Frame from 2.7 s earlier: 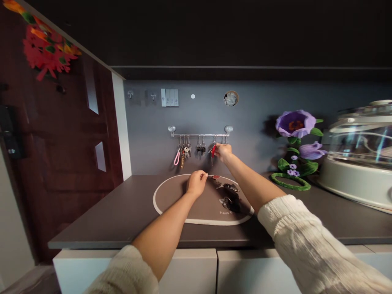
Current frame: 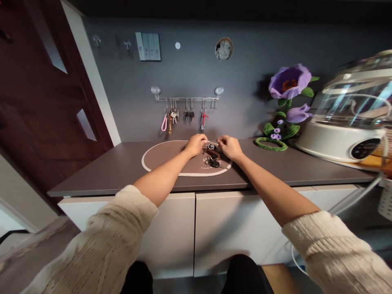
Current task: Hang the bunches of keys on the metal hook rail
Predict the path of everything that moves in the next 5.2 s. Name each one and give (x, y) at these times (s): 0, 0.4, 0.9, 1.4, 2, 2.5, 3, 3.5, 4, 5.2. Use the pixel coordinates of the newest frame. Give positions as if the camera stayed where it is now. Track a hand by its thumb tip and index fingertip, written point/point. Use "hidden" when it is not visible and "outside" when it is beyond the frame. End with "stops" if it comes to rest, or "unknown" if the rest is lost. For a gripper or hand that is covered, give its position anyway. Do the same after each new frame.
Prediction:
keys with black and silver fob: (212, 148) (209, 142) (212, 138) (213, 139) (215, 130) (211, 112) (208, 116) stops
left hand: (206, 140)/(208, 143) (206, 135)/(208, 137) (209, 132)/(210, 132) (212, 133)/(212, 133) (207, 133)/(208, 134) (201, 134)/(203, 137) (201, 133)/(203, 137) (202, 133)/(203, 136) (210, 138)/(210, 138) (210, 147)/(214, 147)
right hand: (219, 141)/(216, 142) (218, 140)/(216, 141) (216, 135)/(214, 135) (215, 135)/(215, 136) (218, 125)/(220, 128) (213, 105)/(214, 108) (211, 107)/(211, 109) (211, 112)/(210, 113) (216, 125)/(216, 126) (220, 143)/(220, 145)

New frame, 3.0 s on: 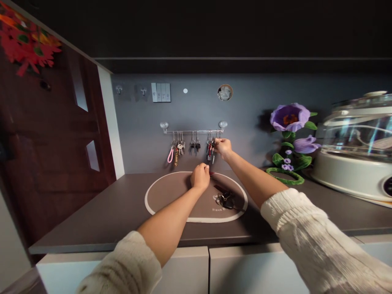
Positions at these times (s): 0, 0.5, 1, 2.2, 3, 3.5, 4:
black keys with brown strap: (225, 200) (225, 200) (225, 200) (225, 195) (219, 181) (224, 181) (230, 174)
left hand: (207, 166)/(209, 170) (208, 166)/(209, 169) (218, 172)/(218, 171) (218, 182)/(222, 181) (215, 165)/(215, 166) (214, 164)/(215, 165) (214, 168)/(214, 168)
right hand: (215, 139)/(216, 141) (215, 144)/(215, 145) (222, 157)/(222, 158) (228, 177)/(228, 179) (227, 174)/(227, 175) (224, 175)/(224, 175) (235, 165)/(232, 165)

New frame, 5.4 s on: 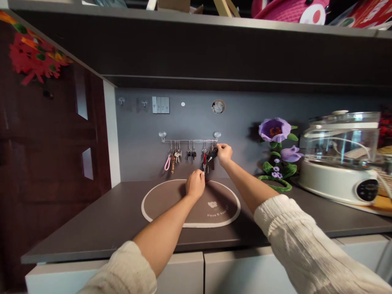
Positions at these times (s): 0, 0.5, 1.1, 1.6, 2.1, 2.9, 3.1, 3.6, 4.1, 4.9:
keys with red rectangular fob: hidden hidden hidden (204, 183) (204, 183) (204, 182) (203, 181) (201, 177) stops
left hand: (202, 173)/(204, 176) (201, 172)/(203, 176) (200, 171)/(201, 176) (196, 172)/(198, 175) (196, 177)/(197, 179) (196, 180)/(198, 181) (196, 180)/(198, 181) (199, 178)/(198, 176) (196, 173)/(197, 175) (201, 171)/(201, 172)
right hand: (218, 144)/(216, 146) (216, 146)/(214, 148) (215, 150)/(213, 150) (216, 159)/(217, 156) (206, 184)/(205, 183) (207, 183)/(207, 185) (208, 184)/(207, 183) (206, 178)/(204, 179) (206, 174)/(203, 176) (203, 172)/(204, 174)

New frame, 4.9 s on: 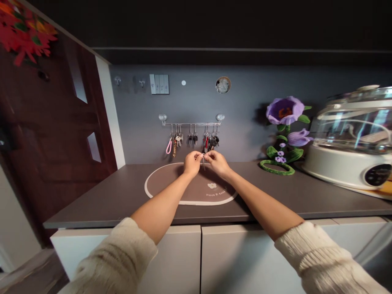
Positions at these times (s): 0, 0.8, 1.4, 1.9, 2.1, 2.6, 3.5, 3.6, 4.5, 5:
keys with pink loop strap: (169, 145) (169, 145) (169, 145) (169, 145) (169, 145) (169, 145) (169, 145) (169, 145) (171, 135) (172, 122)
keys with golden brown charm: (174, 147) (174, 147) (174, 147) (174, 147) (174, 147) (174, 147) (174, 147) (174, 147) (175, 137) (176, 124)
bunch of silver keys: (179, 140) (179, 140) (179, 140) (179, 140) (179, 140) (179, 140) (179, 140) (179, 140) (177, 135) (179, 126)
keys with slim red tag: (206, 142) (206, 142) (206, 142) (206, 142) (206, 142) (206, 142) (206, 142) (206, 142) (212, 134) (212, 125)
keys with black and silver fob: (210, 143) (210, 143) (210, 143) (210, 143) (210, 143) (210, 143) (210, 143) (210, 143) (215, 136) (214, 127)
black keys with brown strap: (216, 141) (216, 141) (216, 141) (216, 141) (216, 141) (216, 141) (216, 141) (216, 141) (217, 137) (216, 127)
keys with red rectangular fob: (203, 159) (220, 147) (221, 136) (221, 140) (218, 139) (218, 139) (218, 139) (218, 139) (220, 134) (219, 126)
left hand: (202, 155)/(203, 156) (205, 160)/(205, 164) (206, 160)/(206, 165) (204, 159)/(205, 164) (204, 159)/(204, 164) (194, 169)/(182, 142) (176, 157)/(161, 141) (178, 150)/(162, 137) (179, 137)/(168, 131) (184, 128)/(173, 118)
right hand: (205, 156)/(205, 157) (220, 142)/(221, 145) (222, 132)/(222, 131) (221, 142)/(221, 142) (223, 151)/(223, 150) (210, 163)/(222, 143) (210, 152)/(223, 137) (210, 146)/(230, 134) (210, 137)/(222, 128) (208, 127)/(213, 121)

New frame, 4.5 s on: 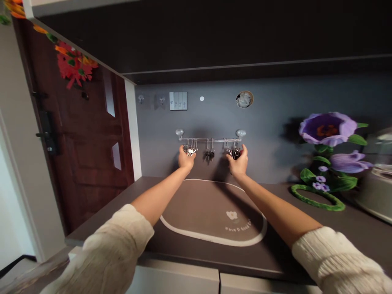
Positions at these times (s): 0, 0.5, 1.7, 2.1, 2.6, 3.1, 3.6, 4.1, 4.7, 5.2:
keys with pink loop strap: (187, 151) (189, 139) (193, 192) (192, 195) (187, 205) stops
keys with golden brown charm: (190, 152) (192, 140) hidden hidden hidden hidden hidden hidden hidden hidden
bunch of silver keys: (193, 151) (195, 142) hidden hidden hidden hidden hidden hidden hidden hidden
small black-headed keys: (207, 154) (207, 154) (210, 153) (211, 141) hidden hidden hidden hidden hidden hidden
small black-headed keys: (212, 154) (212, 154) (213, 152) (216, 140) hidden hidden hidden hidden hidden hidden
keys with slim red tag: (230, 153) (231, 144) hidden hidden hidden hidden hidden hidden hidden hidden
keys with black and silver fob: (233, 154) (234, 144) hidden hidden hidden hidden hidden hidden hidden hidden
black keys with brown strap: (236, 154) (236, 145) (223, 202) (223, 202) (223, 202) (223, 202) (223, 202) (223, 202) hidden hidden
keys with red rectangular fob: (239, 153) (239, 144) hidden hidden hidden hidden hidden hidden hidden hidden
left hand: (195, 153)/(184, 146) (200, 145)/(189, 134) (204, 196)/(206, 185) (203, 200)/(201, 194) (191, 196)/(191, 196) (198, 191)/(192, 192) (178, 174)/(177, 196) (189, 178)/(185, 197) (189, 183)/(189, 187) (189, 196)/(188, 197)
right hand: (228, 154)/(242, 145) (227, 145)/(233, 138) (209, 152)/(210, 151) (213, 141)/(213, 140) (207, 183)/(208, 178) (215, 196)/(219, 198) (245, 178)/(248, 204) (240, 176)/(243, 202) (204, 178)/(203, 177) (203, 187)/(200, 187)

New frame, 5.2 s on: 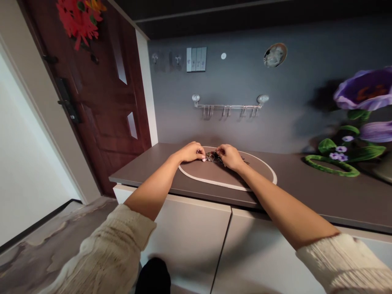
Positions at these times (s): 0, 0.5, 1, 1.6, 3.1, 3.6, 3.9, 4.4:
keys with pink loop strap: (203, 158) (204, 155) (205, 149) (207, 149) (204, 124) (202, 125) (203, 127) (205, 128)
left hand: (206, 157)/(205, 159) (206, 148)/(204, 150) (203, 138)/(204, 138) (207, 139)/(207, 140) (191, 133)/(195, 137) (190, 133)/(194, 136) (190, 133)/(194, 136) (198, 138)/(200, 139)
right hand: (218, 151)/(216, 152) (216, 152)/(214, 153) (215, 147)/(212, 146) (212, 144)/(210, 145) (208, 114)/(207, 115) (205, 117)/(204, 117) (204, 118)/(204, 119) (206, 127)/(207, 126)

